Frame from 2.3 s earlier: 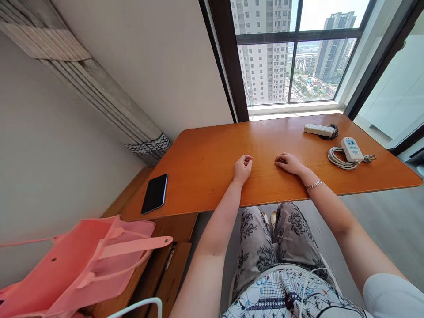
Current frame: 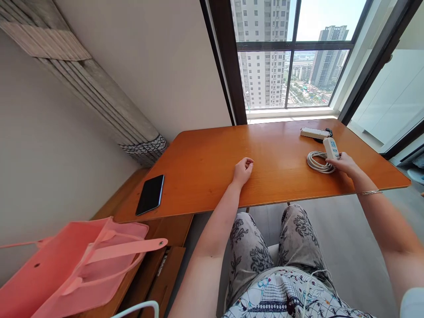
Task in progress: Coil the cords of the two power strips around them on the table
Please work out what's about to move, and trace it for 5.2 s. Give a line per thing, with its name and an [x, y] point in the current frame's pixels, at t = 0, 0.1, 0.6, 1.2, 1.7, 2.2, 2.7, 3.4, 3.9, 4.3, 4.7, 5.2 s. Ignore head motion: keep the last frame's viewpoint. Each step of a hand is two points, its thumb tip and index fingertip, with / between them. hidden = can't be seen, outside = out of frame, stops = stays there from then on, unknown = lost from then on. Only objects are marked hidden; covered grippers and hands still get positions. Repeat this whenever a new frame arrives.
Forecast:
white power strip with blue sockets and white cord: hidden [323, 149] [284, 152] [299, 152] [300, 156] [291, 154] [287, 155] [286, 155] [285, 156] [285, 154] [289, 154] [309, 159]
left hand: [251, 164]/[253, 163] [251, 163]/[253, 163] [269, 169]/[264, 166] [267, 170]/[267, 163] [270, 169]/[264, 163] [270, 168]/[266, 164] [268, 161]/[267, 167] [262, 170]/[261, 166] [260, 166]/[259, 162] [218, 157]/[210, 156] [193, 160]/[189, 156] [175, 144]/[179, 145]

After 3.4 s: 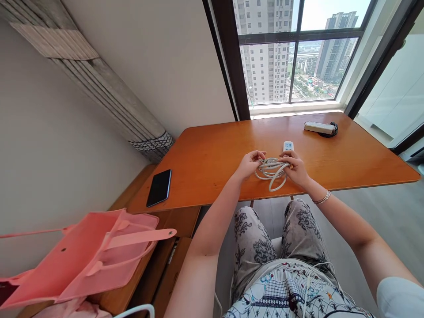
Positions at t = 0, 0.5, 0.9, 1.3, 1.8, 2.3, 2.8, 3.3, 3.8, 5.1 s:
white power strip with blue sockets and white cord: [288, 148] [287, 150] [288, 148] [292, 148] [313, 152] [341, 143] [384, 158] [368, 150] [372, 154] [373, 156]
left hand: [265, 164]/[264, 160] [262, 161]/[261, 156] [221, 152]/[214, 151] [198, 155]/[193, 151] [180, 139]/[184, 140] [241, 159]/[236, 137] [178, 154]/[183, 151] [187, 150]/[190, 151] [221, 133]/[222, 128] [236, 149]/[234, 153]
right hand: [281, 163]/[276, 162] [281, 165]/[276, 165] [283, 162]/[277, 156] [285, 167]/[282, 166] [307, 149]/[305, 149] [332, 139]/[328, 137] [374, 141]/[370, 139] [356, 144]/[355, 147] [312, 147]/[310, 136] [305, 103]/[305, 115]

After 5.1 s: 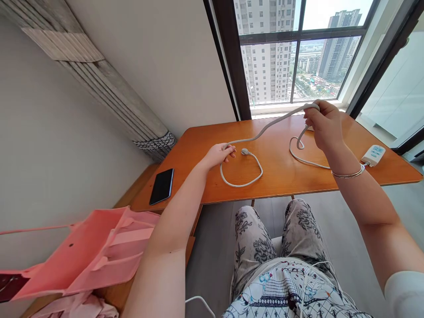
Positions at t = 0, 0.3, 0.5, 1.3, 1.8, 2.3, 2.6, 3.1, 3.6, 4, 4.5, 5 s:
white power strip with blue sockets and white cord: [373, 155] [372, 155] [373, 155] [373, 155] [372, 155] [373, 155] [373, 154] [353, 149] [363, 143] stops
long cream power strip with black cord: [309, 128] [309, 128] [309, 128] [309, 128] [309, 128] [309, 128] [309, 128] [309, 128] [309, 128] [309, 128] [311, 119] [311, 119]
left hand: [236, 148]/[234, 152] [166, 118]/[175, 126] [195, 125]/[192, 127] [222, 175]/[232, 166] [207, 157]/[213, 147] [240, 152]/[239, 147] [223, 153]/[222, 159] [211, 156]/[214, 150] [228, 158]/[229, 161] stops
right hand: [304, 103]/[304, 115] [274, 173]/[270, 168] [269, 190]/[262, 185] [271, 185]/[262, 167] [305, 168]/[301, 160] [318, 163]/[315, 158] [320, 161]/[317, 161] [321, 158]/[317, 153] [342, 153]/[341, 152] [325, 140]/[328, 134] [320, 132]/[333, 122] [316, 136]/[326, 133]

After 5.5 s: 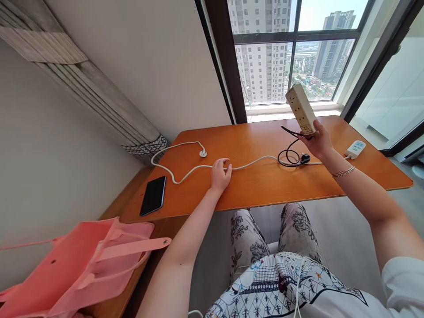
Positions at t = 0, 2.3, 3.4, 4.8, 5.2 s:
white power strip with blue sockets and white cord: [355, 149] [355, 149] [355, 149] [354, 149] [316, 151]
long cream power strip with black cord: [302, 110] [366, 148] [365, 150] [367, 151] [327, 154]
left hand: [230, 164]/[230, 160] [234, 175]/[241, 175] [185, 163]/[189, 162] [226, 157]/[229, 159] [239, 113]/[238, 113]
right hand: [312, 119]/[307, 123] [359, 150]/[368, 158] [316, 165]/[313, 163] [277, 158]/[278, 159] [268, 86]/[278, 92]

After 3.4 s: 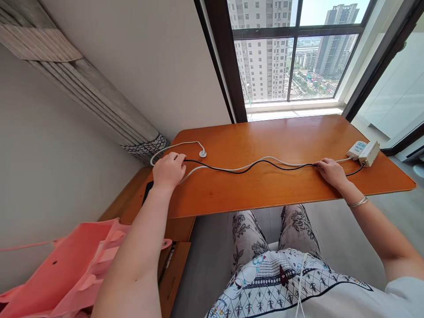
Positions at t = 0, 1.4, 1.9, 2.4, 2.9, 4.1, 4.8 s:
white power strip with blue sockets and white cord: [357, 149] [357, 150] [318, 152] [297, 155] [297, 154] [286, 160] [266, 161]
long cream power strip with black cord: [369, 154] [371, 154] [330, 158] [312, 164] [312, 163] [302, 168] [280, 176]
left hand: [185, 164]/[189, 163] [226, 158]/[230, 160] [240, 114]/[239, 114] [268, 107]/[262, 101] [280, 123]/[269, 109] [281, 156]/[277, 161] [263, 158]/[257, 162]
right hand: [318, 166]/[314, 164] [278, 159]/[279, 160] [270, 87]/[280, 93] [232, 62]/[253, 50] [231, 53]/[247, 42] unknown

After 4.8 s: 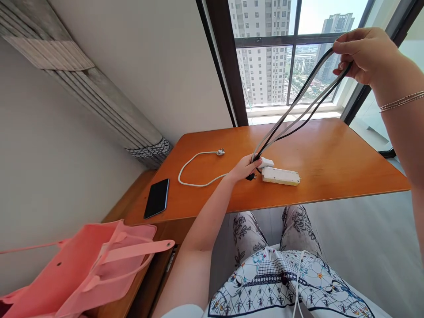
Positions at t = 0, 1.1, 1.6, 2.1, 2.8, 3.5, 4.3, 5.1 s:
white power strip with blue sockets and white cord: [266, 163] [260, 147] [270, 148] [272, 159] [275, 173] [276, 173] hidden hidden
long cream power strip with black cord: [281, 177] [277, 162] [289, 168] [292, 169] [300, 168] [301, 170] [299, 174] [283, 188]
left hand: [264, 160]/[259, 164] [253, 138]/[254, 147] unknown
right hand: [329, 51]/[332, 49] [271, 204]/[276, 208] [244, 148]/[247, 149] [255, 158]/[251, 168] [267, 158]/[257, 149] [276, 162]/[270, 164] [271, 170]/[259, 158] [273, 168]/[265, 153]

